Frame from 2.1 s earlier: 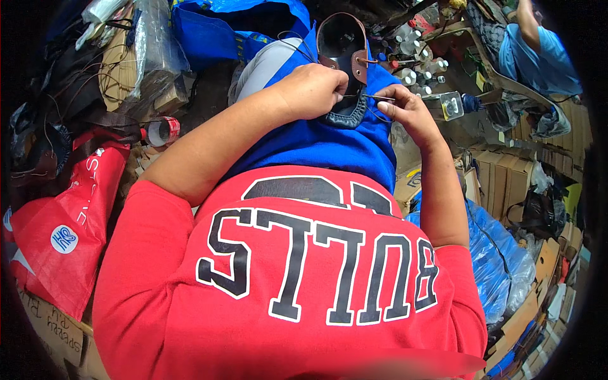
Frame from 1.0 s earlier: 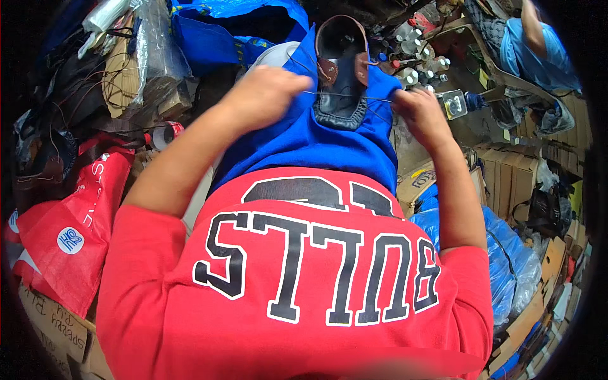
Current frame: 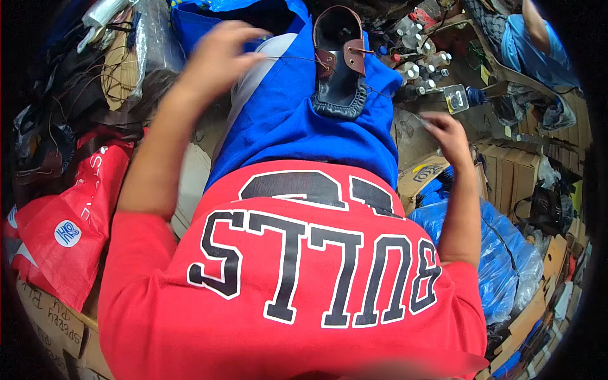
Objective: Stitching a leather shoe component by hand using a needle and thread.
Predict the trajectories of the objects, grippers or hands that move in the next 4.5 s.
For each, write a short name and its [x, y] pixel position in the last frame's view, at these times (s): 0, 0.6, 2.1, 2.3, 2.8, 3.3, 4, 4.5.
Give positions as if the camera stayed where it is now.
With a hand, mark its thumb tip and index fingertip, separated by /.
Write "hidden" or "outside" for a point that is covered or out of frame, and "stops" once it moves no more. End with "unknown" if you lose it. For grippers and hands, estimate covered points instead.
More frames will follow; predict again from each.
metal sewing needle: [420, 120] [372, 91] hidden hidden hidden hidden hidden [374, 83]
dark stitching thread: [295, 59] [371, 92] [385, 94] [390, 89] [384, 92] stops
left hand: [259, 57]/[259, 32] [360, 88]/[363, 73] [332, 90]/[339, 62] [292, 78]/[280, 74] [294, 13]/[282, 45] [269, 35]/[263, 35] [345, 113]/[344, 98] [352, 65]/[364, 40]
right hand: [429, 129]/[427, 122] [380, 97]/[377, 92] [422, 99]/[410, 99] [505, 125]/[496, 113] [401, 119]/[408, 129] [451, 119]/[442, 115] [405, 99]/[419, 110] [389, 95]/[381, 84]

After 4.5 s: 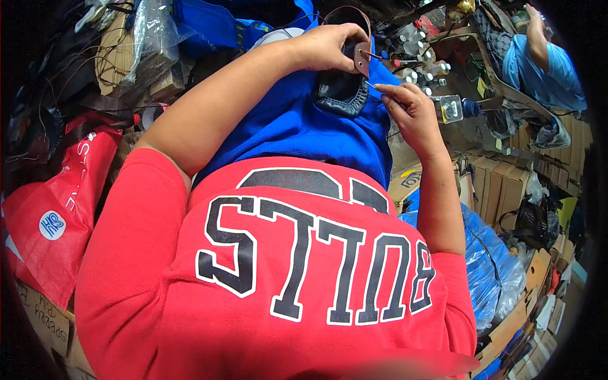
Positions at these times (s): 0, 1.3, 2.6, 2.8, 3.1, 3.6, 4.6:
dark stitching thread: [378, 96] [373, 95] [375, 97] [373, 96] [375, 96] [371, 93] [330, 87]
left hand: [351, 66]/[365, 41] [363, 80]/[367, 68] [362, 75]/[371, 64] [363, 78]/[368, 71] [368, 78]/[372, 72] [357, 75]/[369, 64] [326, 87]/[332, 82]
right hand: [386, 99]/[379, 88] [378, 90]/[371, 85] [382, 96]/[377, 89] [383, 96]/[377, 88] [380, 94]/[376, 88] [374, 92]/[371, 84] [372, 105]/[366, 90]

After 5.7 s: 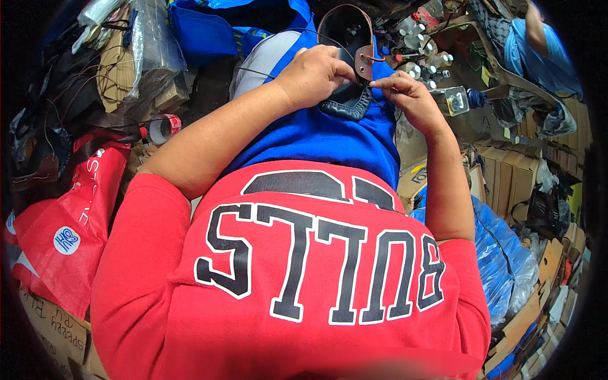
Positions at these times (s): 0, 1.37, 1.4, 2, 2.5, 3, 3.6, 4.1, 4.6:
metal sewing needle: [367, 84] [366, 82] [366, 81] [366, 79] [366, 80] [365, 79] [368, 77] [364, 86] [377, 93]
dark stitching thread: [359, 81] [358, 81] [358, 80] [359, 79] [362, 80] [358, 80] [367, 82] [362, 86] [373, 89]
left hand: [341, 80]/[350, 76] [338, 81]/[344, 77] [338, 79]/[345, 75] [345, 81]/[350, 72] [350, 80]/[355, 76] [344, 80]/[345, 75] [356, 88]/[354, 73] [347, 89]/[353, 79] [347, 87]/[350, 83]
right hand: [382, 92]/[372, 86] [380, 100]/[373, 85] [380, 99]/[372, 84] [378, 93]/[369, 81] [382, 95]/[372, 83] [380, 94]/[372, 83] [378, 91]/[372, 78] [368, 91]/[375, 89] [389, 103]/[389, 102]

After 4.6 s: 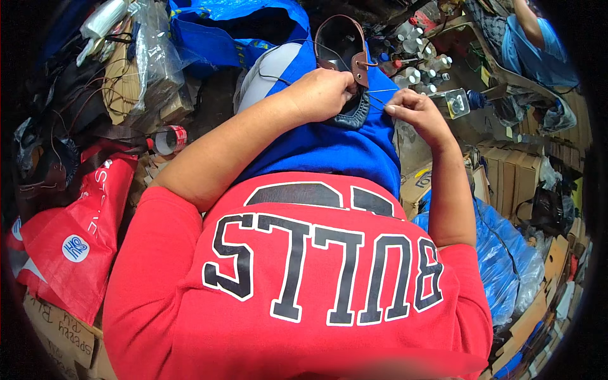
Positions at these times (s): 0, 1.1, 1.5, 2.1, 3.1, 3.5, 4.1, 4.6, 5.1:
metal sewing needle: [377, 101] [432, 97] [395, 77] [421, 111] [368, 93] [366, 96] hidden hidden hidden
dark stitching thread: [372, 97] [358, 89] [376, 97] [379, 98] [370, 98] [368, 102] [363, 99] [374, 102] [382, 91]
left hand: [347, 96]/[350, 92] [258, 92]/[261, 89] [362, 138]/[357, 132] [280, 70]/[283, 47] [358, 92]/[363, 83] [350, 96]/[358, 91] [348, 90]/[357, 80] [336, 95]/[338, 67] [304, 28]/[317, 38]
right hand: [389, 110]/[389, 109] [432, 100]/[430, 95] [405, 90]/[402, 98] [428, 125]/[425, 119] [373, 101]/[372, 94] [377, 107]/[372, 100] [380, 96]/[375, 97] [388, 100]/[382, 98] [432, 110]/[422, 110]

